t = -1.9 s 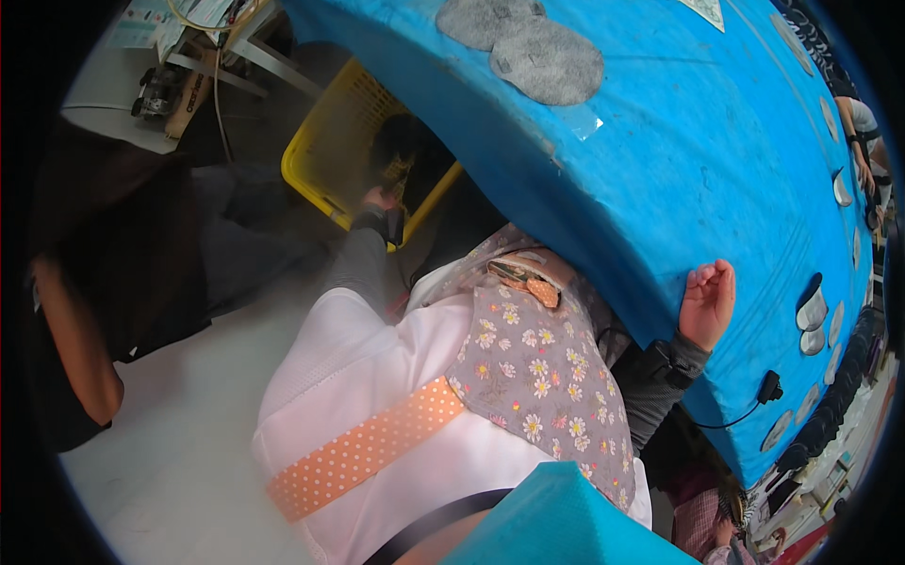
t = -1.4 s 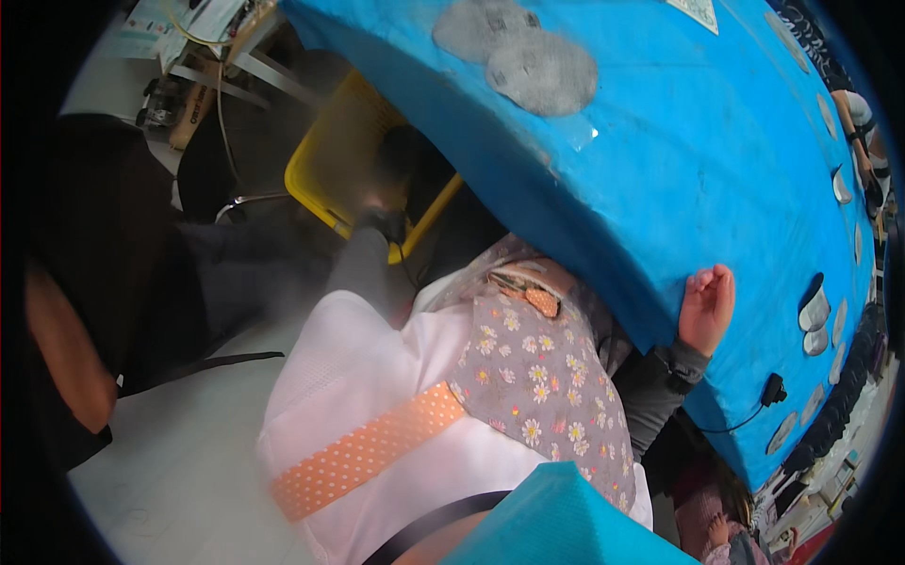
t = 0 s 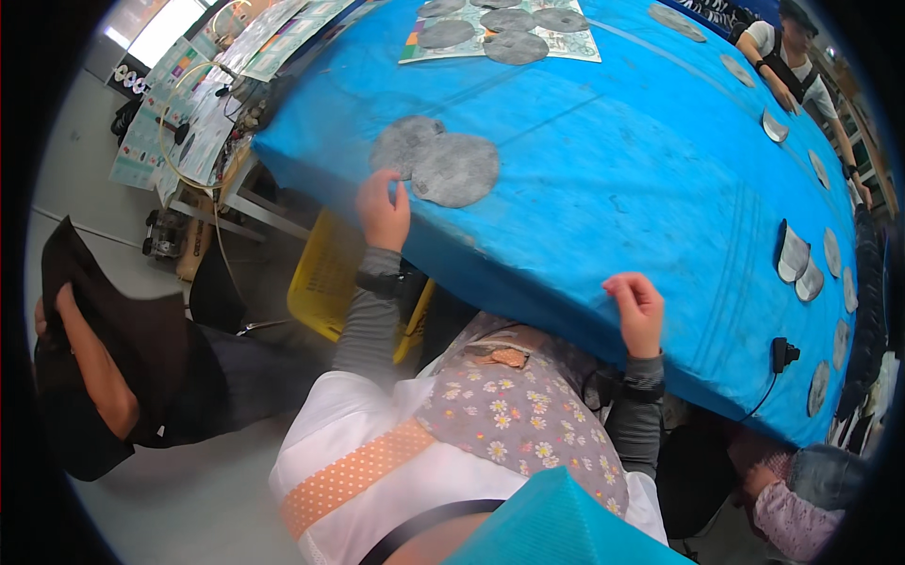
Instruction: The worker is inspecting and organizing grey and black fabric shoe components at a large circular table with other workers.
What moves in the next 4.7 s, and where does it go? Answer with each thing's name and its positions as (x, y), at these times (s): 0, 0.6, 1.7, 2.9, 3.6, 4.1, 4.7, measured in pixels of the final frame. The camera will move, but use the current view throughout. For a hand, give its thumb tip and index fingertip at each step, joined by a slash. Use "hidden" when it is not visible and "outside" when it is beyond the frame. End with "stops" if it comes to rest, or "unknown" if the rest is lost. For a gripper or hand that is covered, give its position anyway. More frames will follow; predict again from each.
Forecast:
grey oval fabric piece: (455, 169) (455, 169) (486, 164) (673, 218) (681, 205) (633, 164) (679, 178)
left hand: (401, 181)/(395, 170) (402, 189)/(402, 180) (396, 191)/(395, 184) (372, 183)/(348, 178) (674, 229)/(709, 181) (648, 163)/(643, 136) (645, 148)/(647, 135)
right hand: (622, 276)/(615, 284) (474, 238)/(469, 204) (543, 180)/(545, 169) (693, 201)/(705, 190) (692, 195)/(701, 178) (663, 191)/(662, 181) (691, 190)/(685, 185)

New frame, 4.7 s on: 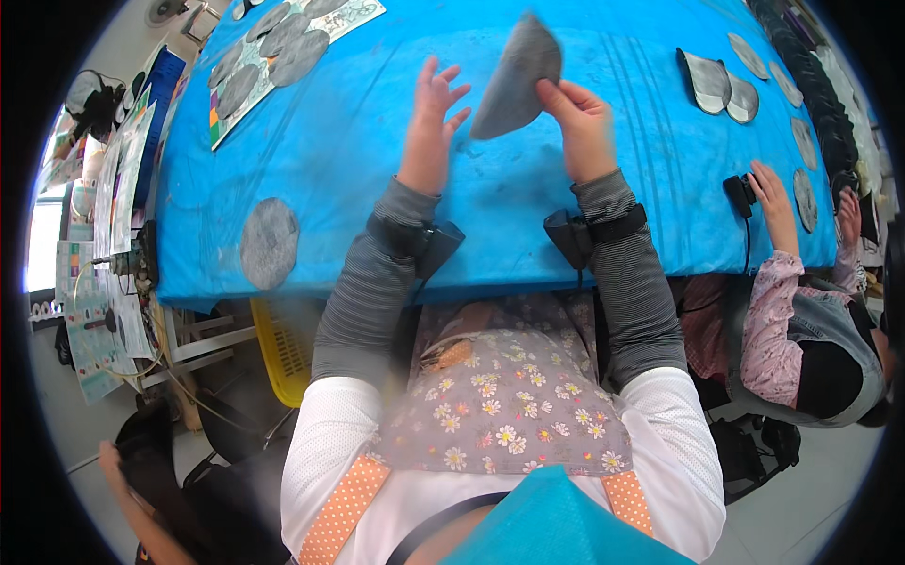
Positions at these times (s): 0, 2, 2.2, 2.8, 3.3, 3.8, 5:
grey oval fabric piece: (519, 79) (547, 70) (545, 70) (530, 69) (545, 70) (554, 70) (552, 66)
left hand: (447, 80)/(452, 60) (485, 100)/(490, 103) (485, 100)/(490, 103) (480, 100)/(482, 102) (484, 99)/(491, 102) stops
right hand: (536, 85)/(529, 82) (569, 79)/(559, 75) (568, 77)/(559, 75) (559, 76)/(548, 77) (566, 76)/(554, 72) (568, 76)/(561, 79) (567, 73)/(558, 80)

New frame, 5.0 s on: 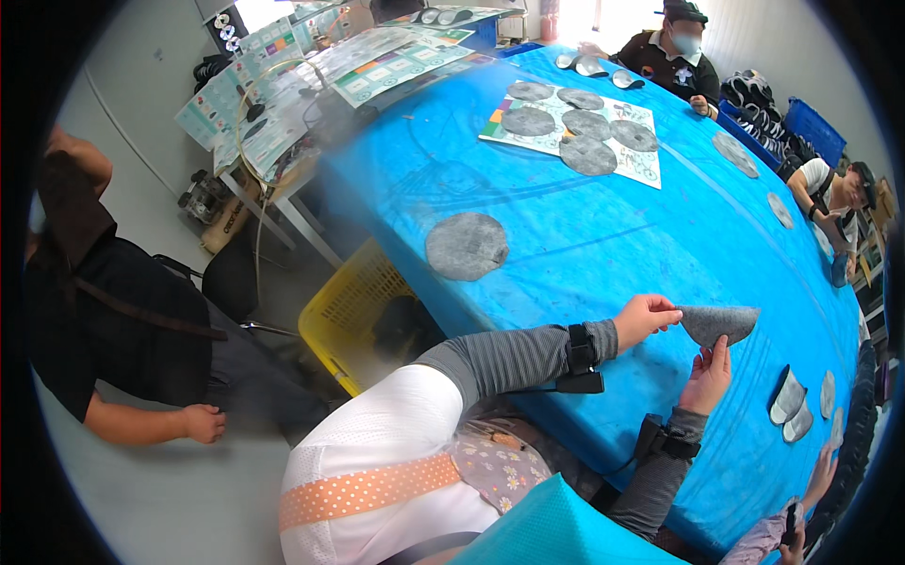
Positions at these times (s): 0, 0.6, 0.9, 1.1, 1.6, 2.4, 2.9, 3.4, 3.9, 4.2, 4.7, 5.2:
grey oval fabric piece: (718, 323) (720, 324) (723, 327) (709, 321) (679, 311) (544, 258) (513, 285) stops
colorful printed sheet: (577, 130) (577, 130) (577, 130) (577, 130) (577, 130) (577, 130) (577, 130) (577, 130) (578, 126) (581, 126) (586, 128) (596, 132)
grey oval fabric piece: (588, 155) (588, 155) (588, 155) (588, 155) (588, 155) (588, 155) (588, 155) (588, 155) (579, 148) (581, 148) (588, 149) (619, 159)
left hand: (679, 312)/(677, 314) (671, 286)/(683, 315) (673, 302)/(672, 320) (665, 293)/(671, 306) (658, 276)/(665, 281) (498, 230)/(512, 226) (466, 259)/(465, 244) (501, 123)/(498, 128) (489, 129)/(488, 134) (491, 130)/(490, 133) (494, 131)/(496, 134) (514, 141)/(520, 143)
right hand: (726, 337)/(717, 337) (722, 341)/(726, 325) (726, 343)/(730, 325) (715, 338)/(721, 320) (702, 330)/(683, 316) (692, 329)/(671, 319) (678, 329)/(663, 324) (663, 328)/(654, 330) (646, 327)/(647, 328) (649, 327)/(649, 329) (650, 325)/(650, 327) (639, 314)/(642, 317)

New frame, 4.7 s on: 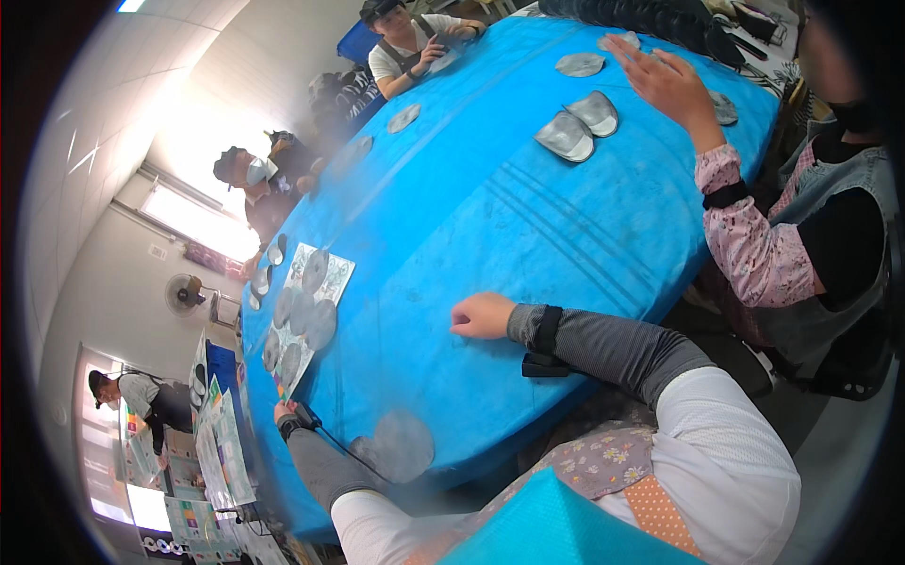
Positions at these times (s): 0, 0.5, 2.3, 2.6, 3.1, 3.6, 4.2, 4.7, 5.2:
colorful printed sheet: (305, 316) (309, 310) (409, 298) stops
grey oval fabric piece: (290, 364) (301, 356) (330, 381) (290, 422) (316, 486) (315, 482) (316, 483) stops
grey oval fabric piece: (320, 325) (330, 300) (453, 309) stops
left hand: (296, 398)/(299, 395) (307, 384)/(310, 379) (305, 382)/(301, 377) (262, 427)/(259, 424) (319, 484)/(319, 483) (326, 484)/(312, 489) (326, 487)/(315, 492) (325, 482)/(303, 490) (369, 452)/(370, 455)
right hand: (455, 328)/(462, 322) (447, 334)/(453, 328) (451, 295)/(464, 306) (451, 296)/(466, 307) (445, 314)/(461, 325) (494, 442)/(470, 450) (456, 303)/(471, 312) (455, 303)/(470, 312) unknown

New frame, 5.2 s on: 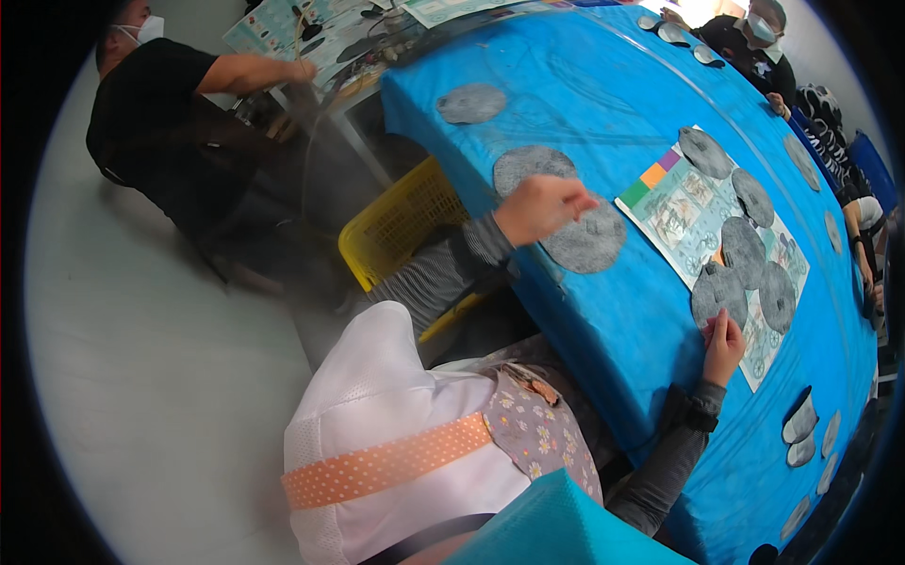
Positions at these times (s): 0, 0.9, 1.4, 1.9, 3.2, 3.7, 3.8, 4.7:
grey oval fabric piece: (718, 299) (718, 299) (710, 291) (709, 301) (515, 130) stops
left hand: (590, 201)/(581, 199) (663, 321)/(670, 309) (691, 294)/(686, 264) (696, 292)/(695, 292) (477, 111)/(482, 110) (476, 108)/(479, 108) (478, 109)/(473, 105) (649, 375)/(640, 365)

